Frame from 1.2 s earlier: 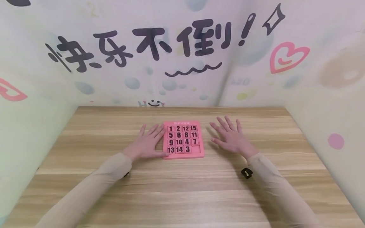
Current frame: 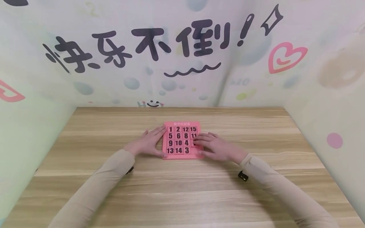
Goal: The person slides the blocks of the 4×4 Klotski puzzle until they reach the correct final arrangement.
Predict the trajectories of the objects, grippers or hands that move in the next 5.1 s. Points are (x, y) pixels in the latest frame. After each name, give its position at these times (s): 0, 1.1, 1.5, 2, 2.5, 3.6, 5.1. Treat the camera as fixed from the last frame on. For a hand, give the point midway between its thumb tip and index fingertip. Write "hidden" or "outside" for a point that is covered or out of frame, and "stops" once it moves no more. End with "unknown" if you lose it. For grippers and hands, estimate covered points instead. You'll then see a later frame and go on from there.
pink number 7 tile: (194, 143) (194, 145) (195, 149) stops
right hand: (196, 147) (196, 150) (196, 153) (196, 156) (197, 156) (195, 143) (197, 142)

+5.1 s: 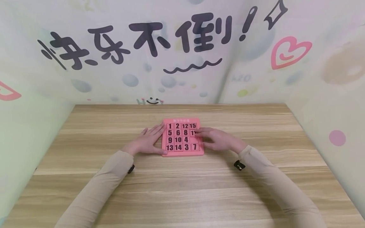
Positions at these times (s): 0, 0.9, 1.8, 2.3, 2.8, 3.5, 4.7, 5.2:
right hand: (197, 140) (199, 145) (197, 139) (197, 133) (195, 128) (195, 131) (196, 136) (197, 135)

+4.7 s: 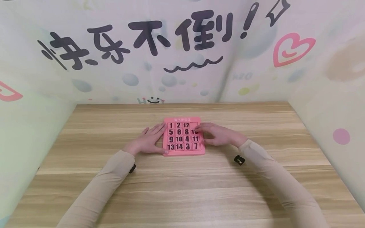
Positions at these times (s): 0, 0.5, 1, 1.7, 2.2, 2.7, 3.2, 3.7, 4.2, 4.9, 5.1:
pink number 12 tile: (186, 125) (186, 125) (186, 125) (187, 125) (192, 125) stops
right hand: (197, 136) (198, 134) (193, 133) (186, 131) (192, 130) (196, 131) (192, 136) (188, 140) (188, 138) (189, 133) (189, 134)

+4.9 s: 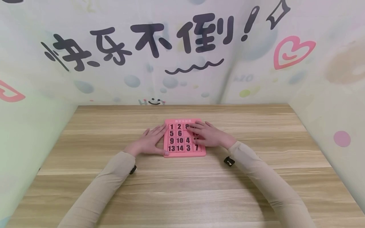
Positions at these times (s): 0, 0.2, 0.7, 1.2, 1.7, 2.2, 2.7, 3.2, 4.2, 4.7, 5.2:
pink number 4 tile: (188, 141) (188, 141) (188, 141) (188, 140) (188, 139) (188, 138) (188, 135) stops
right hand: (189, 134) (190, 135) (191, 143) (191, 149) (191, 149) (191, 147) (190, 144) (190, 141) (191, 151) (192, 155) (191, 151)

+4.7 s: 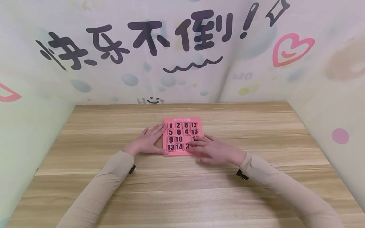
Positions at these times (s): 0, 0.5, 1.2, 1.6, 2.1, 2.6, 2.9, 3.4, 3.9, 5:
pink number 7 tile: (196, 147) (196, 147) (196, 147) (196, 147) (196, 146) (192, 146) (191, 146) (188, 147) stops
pink number 3 tile: (188, 146) (187, 142) stops
right hand: (191, 154) (190, 150) (190, 146) (195, 146) (201, 152) (198, 155) unknown

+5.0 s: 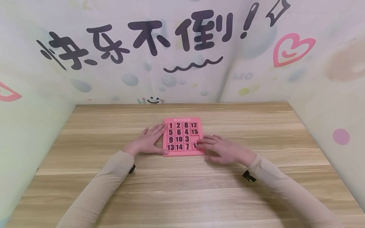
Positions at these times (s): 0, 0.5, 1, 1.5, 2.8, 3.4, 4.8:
pink number 15 tile: (194, 132) (194, 132) (195, 132) (194, 134) (195, 139) stops
pink number 12 tile: (194, 125) (194, 125) (194, 125) (194, 125) (194, 125) (193, 125) (194, 132)
right hand: (200, 152) (200, 147) (198, 139) (197, 139) (197, 137) (195, 130) (195, 133)

